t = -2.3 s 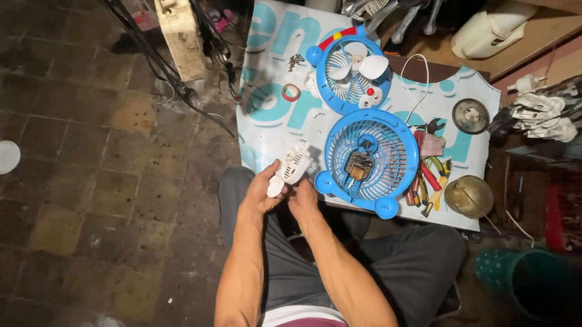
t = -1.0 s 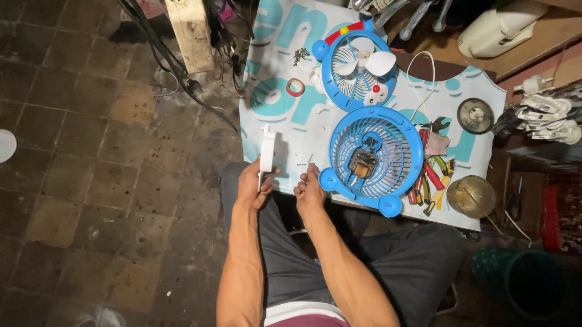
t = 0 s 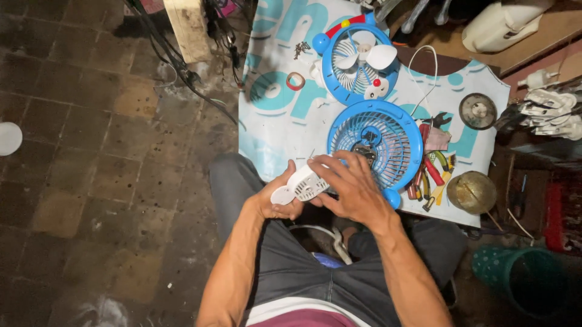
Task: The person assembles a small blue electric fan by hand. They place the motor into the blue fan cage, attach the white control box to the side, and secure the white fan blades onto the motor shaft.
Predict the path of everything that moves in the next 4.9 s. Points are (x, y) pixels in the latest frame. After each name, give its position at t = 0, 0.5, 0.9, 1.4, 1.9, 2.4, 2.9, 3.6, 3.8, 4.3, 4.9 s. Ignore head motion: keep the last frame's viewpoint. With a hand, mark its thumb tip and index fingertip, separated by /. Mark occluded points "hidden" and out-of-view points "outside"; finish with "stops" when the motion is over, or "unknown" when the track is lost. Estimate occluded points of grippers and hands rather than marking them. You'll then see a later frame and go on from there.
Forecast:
white slotted plastic motor cover: (305, 185) (329, 186) (334, 193) (339, 187) (396, 185) (331, 181) (299, 181) (285, 173) (277, 169) (293, 180) (393, 162)
left hand: (286, 160)/(315, 204) (280, 170)/(320, 204) (311, 174)/(325, 210) (337, 177)/(339, 186) (337, 181)/(327, 172) (307, 160)/(319, 167) (292, 167)/(301, 168) (266, 159)/(275, 165) (257, 161)/(270, 165) (275, 163)/(286, 168) (323, 174)/(317, 166)
right hand: (316, 195)/(309, 165) (321, 211)/(353, 172) (320, 215)/(357, 183) (326, 207)/(359, 181) (375, 198)/(413, 187) (318, 203)/(350, 172) (301, 166)/(304, 162) (313, 146)/(314, 146) (311, 144)/(310, 142) (313, 186)/(321, 158) (375, 178)/(413, 162)

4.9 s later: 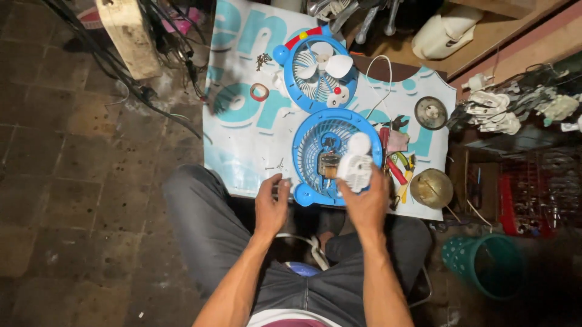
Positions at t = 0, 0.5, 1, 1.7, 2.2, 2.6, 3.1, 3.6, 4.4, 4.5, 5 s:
white slotted plastic motor cover: (355, 166) (380, 165) (379, 171) (376, 173) (378, 172) (354, 168) (376, 171) (377, 172) (391, 161) stops
left hand: (289, 183)/(283, 175) (303, 196)/(296, 187) (306, 188)/(294, 172) (341, 169)/(329, 148) (341, 165)/(327, 152) (305, 205)/(297, 190) (288, 204)/(280, 193) (292, 197)/(289, 191) (336, 140)/(342, 99) stops
right hand: (340, 183)/(373, 164) (365, 175)/(398, 164) (367, 184)/(398, 172) (363, 184)/(392, 175) (365, 185)/(393, 175) (339, 182)/(374, 164) (360, 184)/(391, 175) (362, 184)/(393, 176) (377, 174)/(404, 166) stops

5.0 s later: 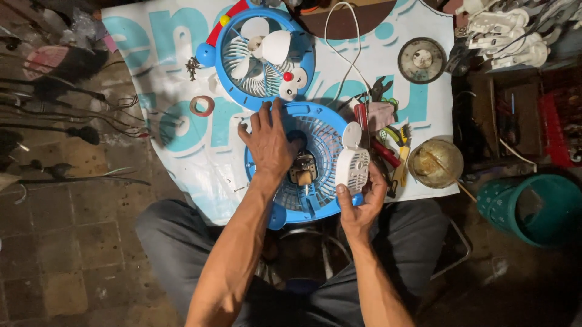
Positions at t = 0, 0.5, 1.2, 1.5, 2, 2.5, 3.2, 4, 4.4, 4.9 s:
white slotted plastic motor cover: (352, 165) (359, 167) (248, 218) (243, 216) (240, 216) (235, 218) (230, 220) stops
left hand: (298, 145)/(277, 100) (289, 139)/(267, 112) (258, 214)/(255, 200) (250, 211)/(250, 192) (245, 210)/(247, 192) (239, 211)/(242, 194) (235, 214)/(236, 197) (235, 213)/(236, 194) (233, 213)/(233, 192) (233, 212)/(232, 190)
right hand: (336, 186)/(371, 164) (339, 195)/(378, 170) (301, 145)/(302, 143) (291, 150)/(296, 145) (285, 149)/(291, 147) (273, 152)/(287, 156) (275, 146)/(288, 152) (274, 144)/(289, 147) (276, 146)/(288, 151) (278, 148)/(291, 150)

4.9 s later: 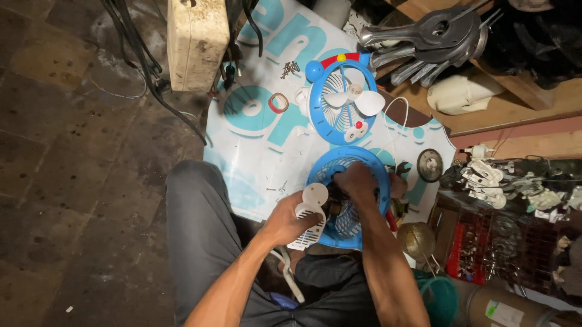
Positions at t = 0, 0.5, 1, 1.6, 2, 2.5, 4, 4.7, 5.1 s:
white slotted plastic motor cover: (308, 219) (309, 219) (308, 217) (311, 218) (316, 219) (315, 219) (309, 230) (371, 256) (391, 253)
left hand: (320, 215)/(323, 196) (323, 215)/(324, 196) (321, 212)/(319, 196) (325, 213)/(321, 199) (330, 210)/(325, 202) (329, 212)/(324, 204) (314, 218)/(312, 209) (364, 236)/(357, 215) (382, 233)/(374, 181)
right hand: (339, 176)/(346, 183) (340, 177)/(344, 185) (347, 175)/(353, 179) (351, 191)/(354, 181) (334, 214)/(349, 188) (338, 217)/(347, 191) (330, 250)/(343, 229) (354, 275)/(381, 258) (377, 270)/(394, 256)

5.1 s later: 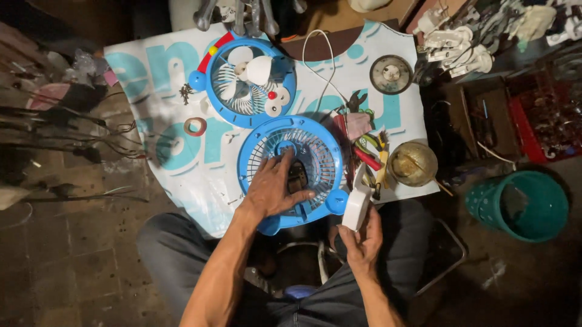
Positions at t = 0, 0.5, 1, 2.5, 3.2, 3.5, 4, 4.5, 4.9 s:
white slotted plastic motor cover: (357, 203) (357, 201) (360, 203) (287, 174) (284, 173) (287, 172) (291, 171) (289, 169) (288, 175)
left hand: (315, 194)/(291, 146) (318, 183)/(291, 145) (241, 186)/(240, 168) (230, 210)/(237, 203) (234, 210)/(242, 204) (239, 210)/(244, 204) (253, 205)/(256, 202) (231, 199)/(230, 196) (236, 202)/(237, 197)
right hand: (345, 228)/(367, 202) (346, 227)/(366, 199) (344, 229)/(369, 202) (270, 194)/(301, 170) (268, 193)/(297, 170) (271, 192)/(299, 172) (277, 189)/(305, 169) (272, 191)/(306, 159) (291, 211)/(317, 181)

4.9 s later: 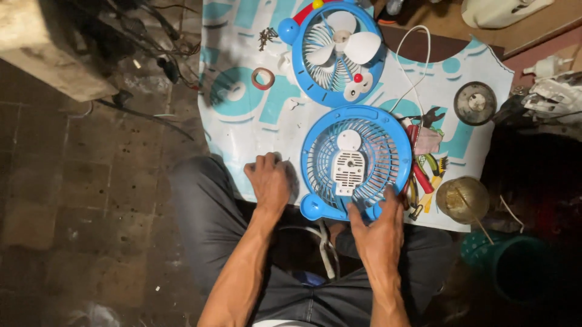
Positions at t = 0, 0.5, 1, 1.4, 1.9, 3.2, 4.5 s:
small metal screw: hidden hidden (310, 228) (345, 214) (361, 170) (359, 166) (323, 210)
left hand: (282, 173)/(284, 169) (272, 177)/(278, 166) (306, 236)/(309, 246) (316, 224)/(317, 219) (313, 211)/(304, 198) (313, 209)/(305, 195) (291, 199)/(294, 201)
right hand: (350, 207)/(389, 187) (356, 221)/(383, 202) (311, 243)/(308, 233) (352, 220)/(350, 212) (368, 175)/(366, 170) (361, 169)/(367, 168) (327, 223)/(329, 213)

